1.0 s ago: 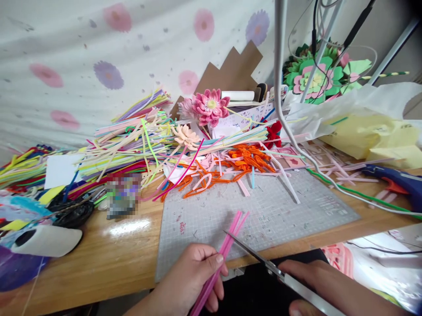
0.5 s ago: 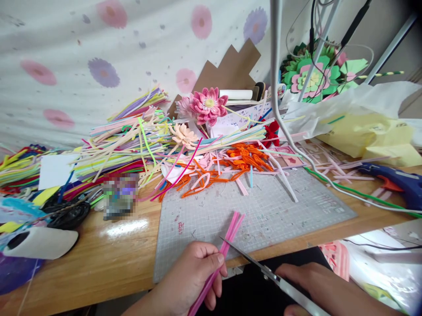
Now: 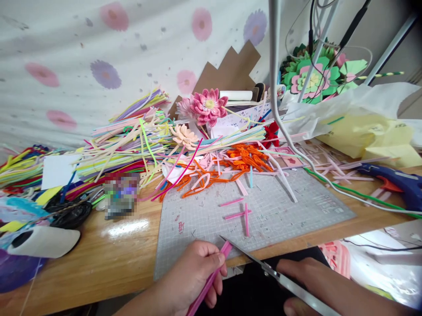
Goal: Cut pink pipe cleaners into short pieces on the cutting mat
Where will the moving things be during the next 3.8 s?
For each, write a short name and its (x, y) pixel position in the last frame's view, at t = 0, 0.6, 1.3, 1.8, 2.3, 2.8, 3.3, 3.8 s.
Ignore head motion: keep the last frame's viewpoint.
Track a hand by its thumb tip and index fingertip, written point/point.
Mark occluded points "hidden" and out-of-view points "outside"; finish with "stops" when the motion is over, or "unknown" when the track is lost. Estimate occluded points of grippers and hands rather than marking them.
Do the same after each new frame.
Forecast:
large silver scissors: (274, 275) (241, 230) (293, 215) (289, 231) (285, 248) (281, 265) (245, 219) (244, 213)
bunch of pink pipe cleaners: (211, 277) (233, 295) (215, 258) (217, 259) (214, 263) (208, 275) (227, 289) (223, 283)
left hand: (225, 254)/(224, 273) (248, 271)/(244, 300) (222, 253)/(220, 274) (225, 248)/(223, 268) (226, 249)/(225, 268) (225, 248)/(224, 268) (246, 260)/(245, 284) (244, 258)/(244, 273)
right hand: (291, 309)/(280, 301) (249, 266)/(229, 239) (292, 250)/(274, 225) unknown

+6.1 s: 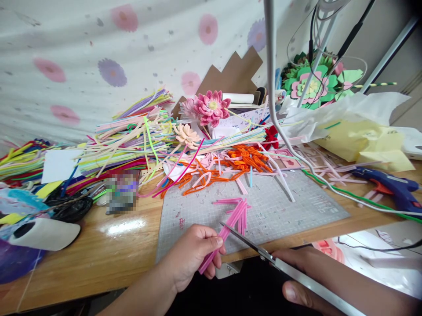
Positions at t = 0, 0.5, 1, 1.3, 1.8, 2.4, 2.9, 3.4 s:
large silver scissors: hidden (275, 270) (306, 216) (298, 177) (279, 176) (168, 226) (96, 243) (96, 243)
bunch of pink pipe cleaners: (219, 241) (212, 250) (238, 208) (230, 205) (187, 204) (133, 235) (111, 247) (155, 209)
pile of short pink pipe cleaner pieces: (239, 213) (239, 213) (242, 206) (234, 204) hidden hidden hidden hidden
left hand: (226, 238)/(224, 254) (221, 233)/(220, 249) (249, 217)/(237, 196) (224, 208)/(228, 209) (201, 207)/(197, 208) (136, 233)/(150, 240) (120, 238)/(127, 248) (164, 211)/(163, 203)

